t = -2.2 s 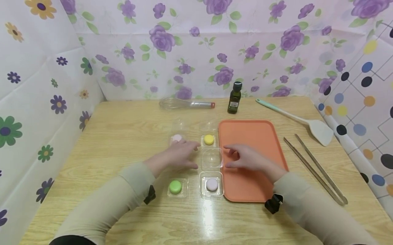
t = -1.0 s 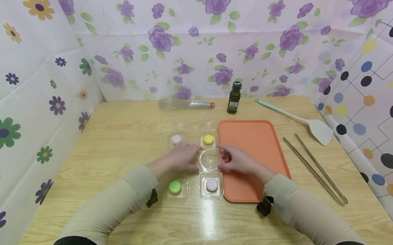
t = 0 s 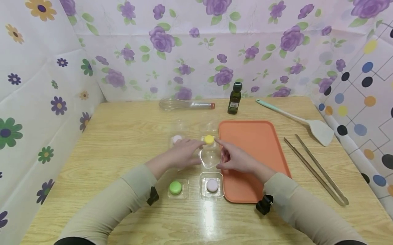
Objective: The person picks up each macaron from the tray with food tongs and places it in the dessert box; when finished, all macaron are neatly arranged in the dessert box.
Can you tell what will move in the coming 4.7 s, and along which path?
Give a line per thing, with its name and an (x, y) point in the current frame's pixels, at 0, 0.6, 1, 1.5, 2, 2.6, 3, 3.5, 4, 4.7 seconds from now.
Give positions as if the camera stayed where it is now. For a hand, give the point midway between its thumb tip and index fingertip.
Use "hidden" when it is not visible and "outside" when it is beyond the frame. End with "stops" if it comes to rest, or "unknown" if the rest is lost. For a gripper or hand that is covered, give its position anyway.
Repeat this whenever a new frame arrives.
clear plastic dome lid: (209, 156) (210, 153) (209, 153) (209, 155) (210, 157) (211, 160) (211, 162) (211, 168) (210, 180) (211, 186)
left hand: (202, 151) (202, 152) (202, 151) (203, 152) (204, 154) (205, 157) (206, 158) (205, 168) (203, 179) (203, 185)
right hand: (213, 152) (213, 149) (214, 147) (216, 144) (214, 147) (215, 151) (215, 160) (215, 168) (214, 179) (212, 185)

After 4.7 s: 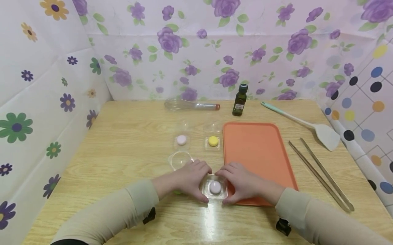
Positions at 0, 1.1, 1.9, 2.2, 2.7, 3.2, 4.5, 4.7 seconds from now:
left hand: (207, 186) (208, 183) (178, 155) (173, 157) (175, 159) (179, 157) (182, 153) (182, 153)
right hand: (216, 186) (216, 182) (202, 161) (194, 158) (189, 157) (190, 158) (190, 143) (191, 143)

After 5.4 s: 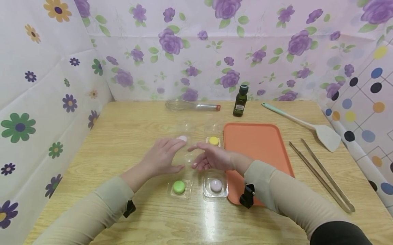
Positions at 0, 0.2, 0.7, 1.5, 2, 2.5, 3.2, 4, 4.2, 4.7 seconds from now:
clear plastic dome lid: (187, 157) (187, 158) (188, 159) (184, 173) (180, 184) stops
left hand: (182, 155) (184, 157) (185, 155) (181, 173) (178, 183) (177, 183) (175, 180) (175, 179) (176, 174) (190, 155)
right hand: (191, 147) (191, 147) (190, 156) (189, 172) (186, 183) (183, 182) (182, 181) (184, 178) (188, 171) (205, 153)

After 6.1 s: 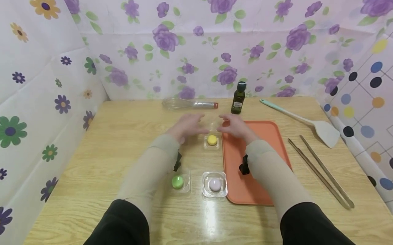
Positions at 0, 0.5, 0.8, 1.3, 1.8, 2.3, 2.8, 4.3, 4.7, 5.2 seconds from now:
left hand: (204, 123) (206, 123) (205, 122) (205, 121) (205, 122) (206, 119) (207, 121) (208, 126) (209, 124) (207, 131)

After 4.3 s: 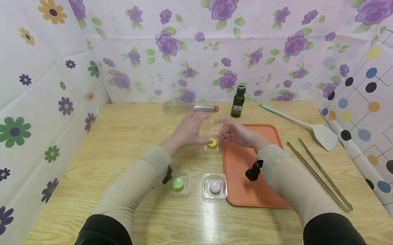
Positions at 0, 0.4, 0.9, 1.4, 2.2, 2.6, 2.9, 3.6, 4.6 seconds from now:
clear plastic dome lid: (212, 129) (213, 130) (213, 135) (212, 140) (212, 142) stops
left hand: (208, 128) (209, 127) (207, 134) (207, 137) (206, 141) (206, 141) (206, 142) (198, 133) (177, 129)
right hand: (216, 122) (215, 127) (215, 132) (213, 138) (213, 142) (212, 141) (212, 140) (211, 135) (193, 129)

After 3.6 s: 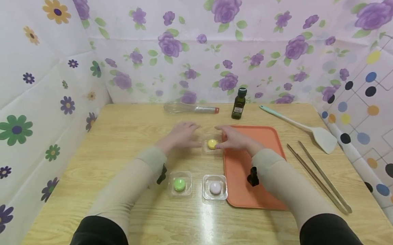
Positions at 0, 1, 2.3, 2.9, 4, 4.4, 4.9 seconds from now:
left hand: (199, 134) (178, 130) (183, 125) (183, 128) (186, 125) stops
right hand: (212, 136) (194, 130) (196, 132) (195, 138) (195, 122) (196, 120) (193, 123)

